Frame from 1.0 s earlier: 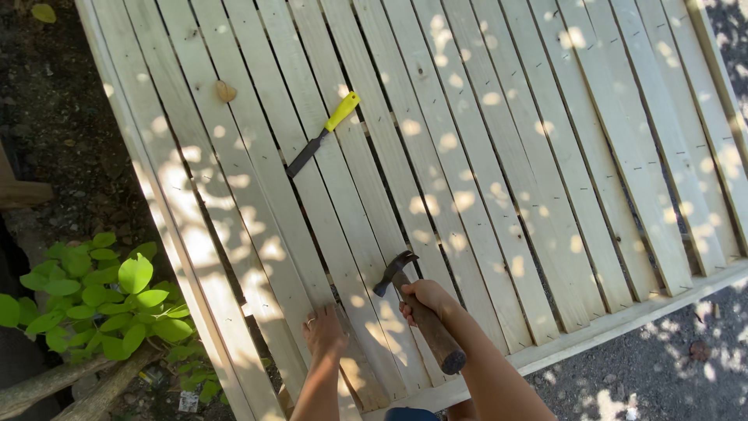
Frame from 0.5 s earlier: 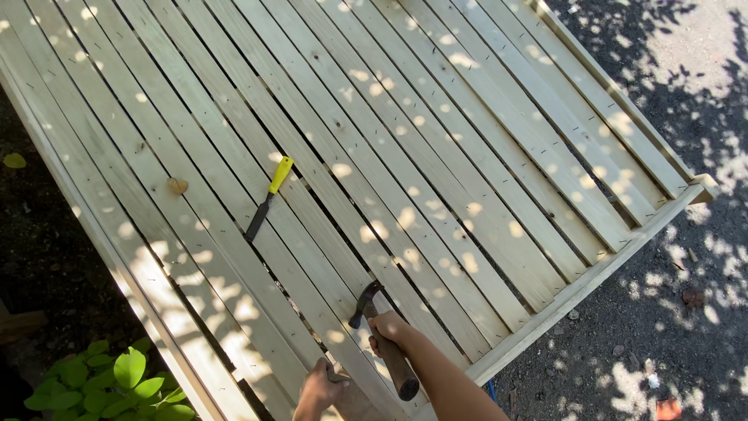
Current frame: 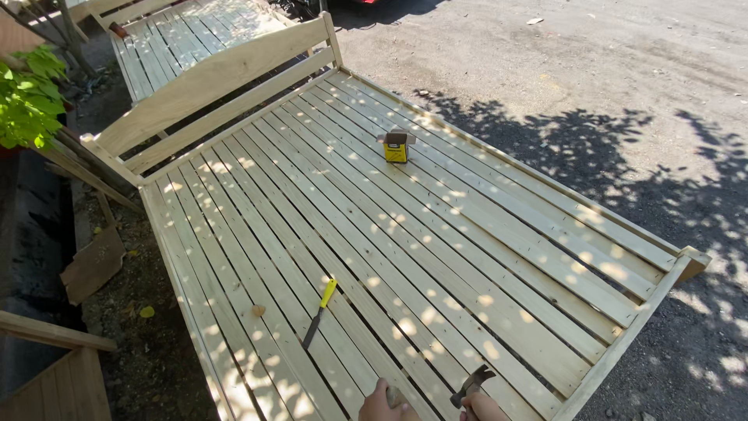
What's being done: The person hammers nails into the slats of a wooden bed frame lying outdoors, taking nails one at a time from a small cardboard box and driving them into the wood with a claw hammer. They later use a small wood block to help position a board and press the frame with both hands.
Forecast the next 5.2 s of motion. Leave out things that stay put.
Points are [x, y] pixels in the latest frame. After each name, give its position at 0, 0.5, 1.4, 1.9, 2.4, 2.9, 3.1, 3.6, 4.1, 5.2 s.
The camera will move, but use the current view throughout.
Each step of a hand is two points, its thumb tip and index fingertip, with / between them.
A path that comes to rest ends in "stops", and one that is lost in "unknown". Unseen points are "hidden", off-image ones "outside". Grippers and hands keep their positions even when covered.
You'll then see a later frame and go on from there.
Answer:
claw hammer with wooden handle: [471, 400] [539, 358] [691, 374] [701, 359] [694, 299] [700, 264] [703, 252] [745, 270] [732, 317] [576, 276]
small wood block: [397, 405] [488, 347] [682, 359] [695, 333] [693, 272] [689, 240] [694, 233] [636, 244] [572, 285] [497, 281]
left hand: [412, 400]/[390, 379] [493, 332]/[472, 313] [692, 335]/[661, 316] [704, 306]/[675, 292] [717, 248]/[687, 241] [711, 228]/[685, 220] [709, 217]/[681, 217] [614, 215]/[593, 224] [541, 269]/[531, 280] [468, 260]/[460, 258]
right hand: [458, 384]/[460, 392] [525, 324]/[525, 338] [673, 334]/[671, 342] [681, 323]/[676, 331] [673, 274]/[668, 280] [673, 245]/[661, 249] [685, 237]/[671, 243] [729, 243]/[719, 249] [730, 291]/[715, 293] [580, 292]/[580, 271]

